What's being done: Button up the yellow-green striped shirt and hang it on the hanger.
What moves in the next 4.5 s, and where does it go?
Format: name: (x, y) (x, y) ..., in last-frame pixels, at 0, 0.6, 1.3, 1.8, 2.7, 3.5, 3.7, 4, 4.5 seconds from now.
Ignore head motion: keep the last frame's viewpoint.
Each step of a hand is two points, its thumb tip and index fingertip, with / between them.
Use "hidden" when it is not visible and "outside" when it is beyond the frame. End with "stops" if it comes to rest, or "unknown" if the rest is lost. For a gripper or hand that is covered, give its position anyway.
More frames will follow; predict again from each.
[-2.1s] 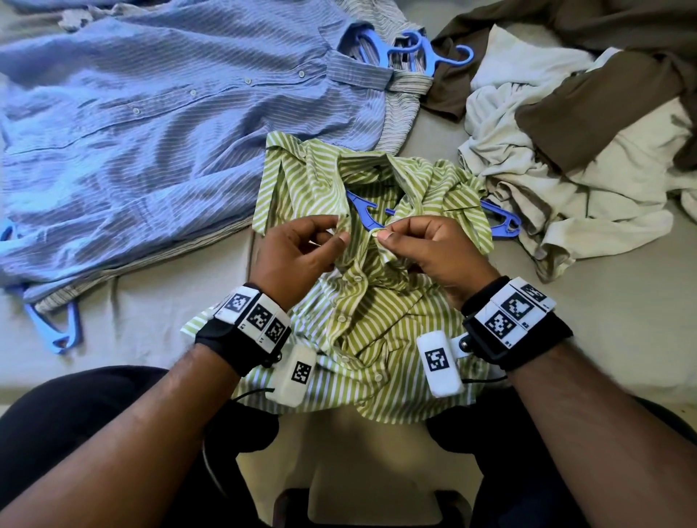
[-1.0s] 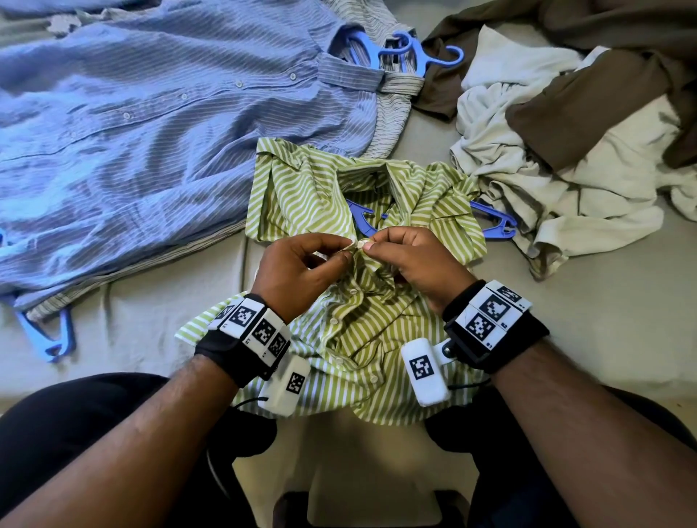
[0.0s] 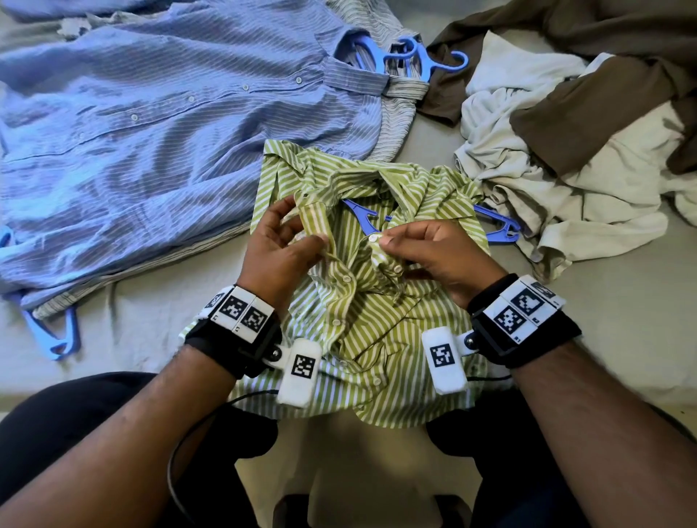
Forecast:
left hand: (325, 242)/(305, 205) (342, 250)/(338, 246) (349, 264)/(346, 240) (339, 254)/(341, 255) (341, 259)/(336, 255) (348, 266)/(340, 253) (353, 269)/(351, 250) (350, 264)/(351, 246) (344, 234)/(336, 259)
right hand: (385, 240)/(382, 241) (364, 250)/(373, 255) (359, 255)/(363, 252) (358, 258)/(359, 258) (346, 271)/(355, 246) (361, 257)/(359, 252) (360, 262)/(363, 259) (357, 265)/(368, 249) (370, 258)/(375, 254)

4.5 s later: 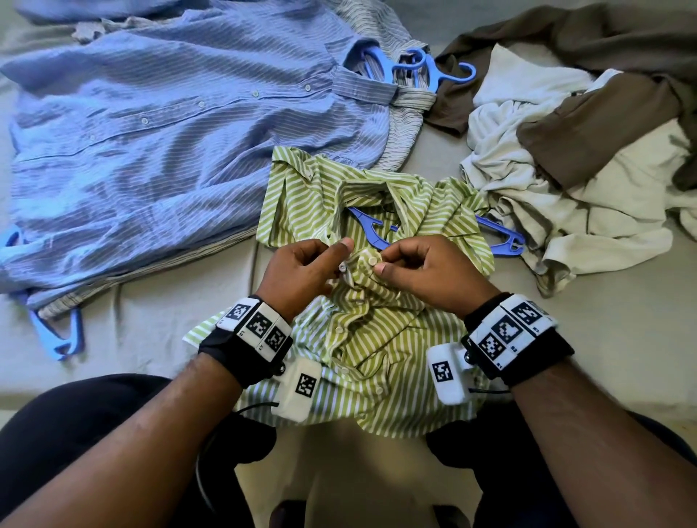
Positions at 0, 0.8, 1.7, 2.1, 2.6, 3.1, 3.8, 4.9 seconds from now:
yellow-green striped shirt: (362, 308) (362, 306) (362, 309) (361, 309) (359, 309) (365, 309) (366, 310) (378, 364)
blue plastic hanger: (368, 223) (370, 224) (373, 228) (370, 226) (369, 227) (374, 232) (394, 263) outside
left hand: (350, 242)/(342, 267) (356, 256)/(353, 245) (352, 264)/(356, 267) (349, 265)/(349, 269) (347, 259)/(350, 263) (355, 276)/(354, 282) (356, 318)/(355, 323) (295, 415)/(317, 387)
right hand: (376, 267)/(380, 263) (369, 256)/(373, 260) (368, 262)/(370, 267) (363, 263)/(368, 251) (364, 260)/(371, 262) (395, 247)/(387, 243) (402, 294)/(415, 270) unknown

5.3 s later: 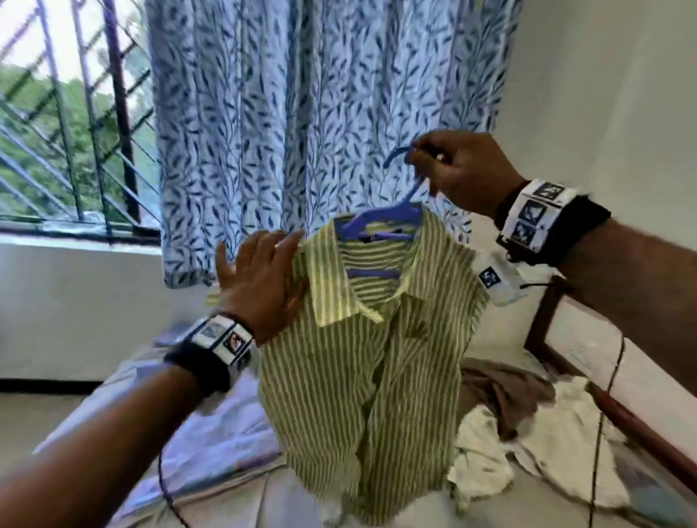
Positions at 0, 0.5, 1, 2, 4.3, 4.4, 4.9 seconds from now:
yellow-green striped shirt: (365, 376) (363, 359) (345, 354) (368, 332) (235, 421) (235, 424) (223, 416)
blue plastic hanger: (387, 218) (386, 176) (360, 127) (379, 118) (331, 365) stops
left hand: (301, 278)/(291, 240) (316, 196)/(325, 177) (277, 148)/(275, 135) (274, 173)/(281, 149) (131, 504)/(126, 518) (129, 506)/(121, 524) (184, 429)/(182, 428)
right hand: (411, 155)/(413, 166) (454, 231)/(454, 214) (534, 232)/(509, 228) (470, 169)/(466, 179) (341, 386)/(338, 390) (341, 393)/(340, 398) (390, 397)/(387, 393)

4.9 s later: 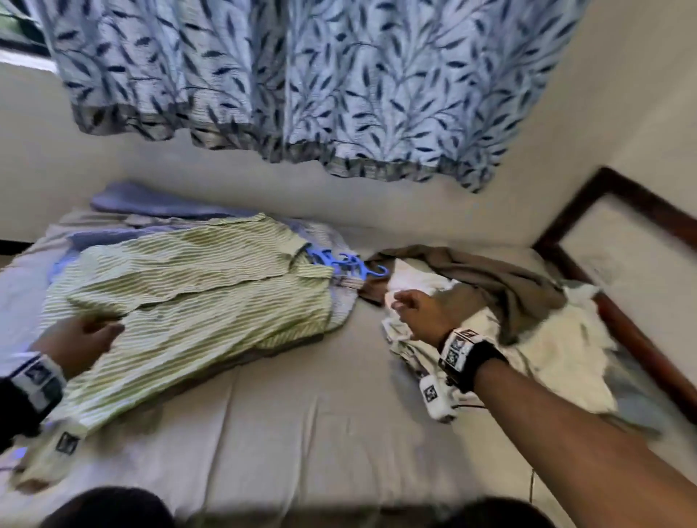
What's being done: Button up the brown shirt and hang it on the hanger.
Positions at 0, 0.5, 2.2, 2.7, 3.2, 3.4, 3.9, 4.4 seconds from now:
blue plastic hanger: (2, 390) (2, 390) hidden hidden hidden hidden (255, 238) (360, 339)
brown shirt: (485, 285) (485, 285) (485, 285) (485, 285) (485, 285) (469, 295) (391, 342) (348, 421)
left hand: (118, 328)/(117, 324) (340, 420)/(349, 406) unknown
right hand: (395, 306)/(392, 301) (457, 403)/(455, 392) unknown

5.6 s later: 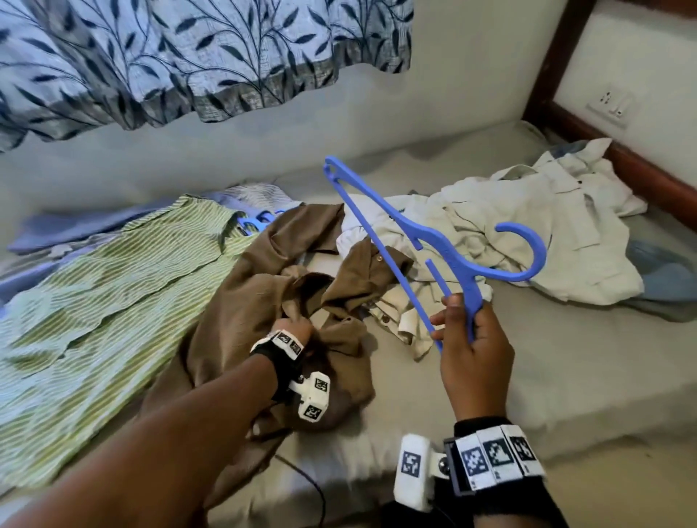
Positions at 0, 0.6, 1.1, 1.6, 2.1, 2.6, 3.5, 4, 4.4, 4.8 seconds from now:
blue plastic hanger: (427, 256) (255, 254) hidden hidden hidden hidden hidden hidden hidden hidden
brown shirt: (278, 337) (39, 315) hidden hidden hidden hidden hidden hidden hidden hidden
left hand: (305, 322)/(299, 323) outside unknown
right hand: (460, 299)/(445, 305) (347, 313)/(345, 337) unknown

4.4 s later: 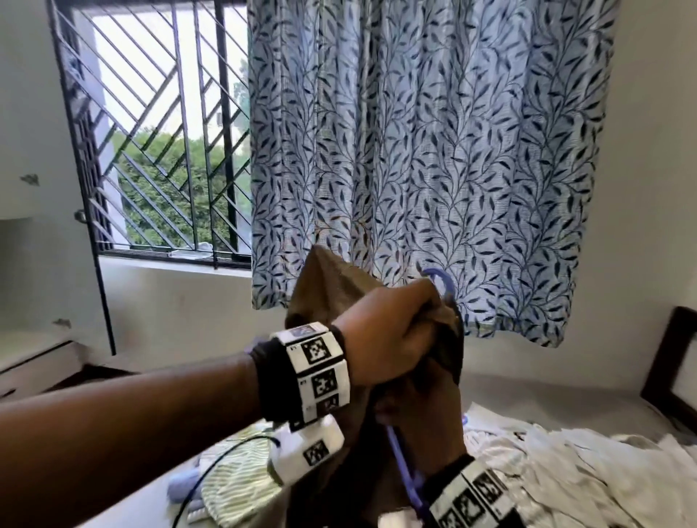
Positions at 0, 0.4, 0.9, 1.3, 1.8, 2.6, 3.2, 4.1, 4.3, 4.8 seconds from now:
blue plastic hanger: (401, 452) (440, 334) (409, 331) (399, 317) (370, 244) (373, 322) (404, 356) (409, 400) stops
brown shirt: (359, 419) (374, 404) (342, 420) (361, 424) (396, 377) (387, 431) (392, 435) (404, 470) (404, 471) (404, 476)
left hand: (430, 323)/(428, 321) (405, 297)/(409, 258) (375, 274)/(358, 259) (354, 288)/(340, 279) (320, 240)/(318, 233) (324, 348)/(329, 359) (350, 468)/(355, 461) (332, 517)/(330, 521) (300, 484)/(301, 476) outside/(318, 512)
right hand: (390, 360)/(379, 350) (429, 332)/(419, 351) (426, 384)/(428, 383) (463, 290)/(468, 294) (470, 268)/(476, 287) (403, 318)/(410, 325) (418, 354)/(425, 363) outside outside outside

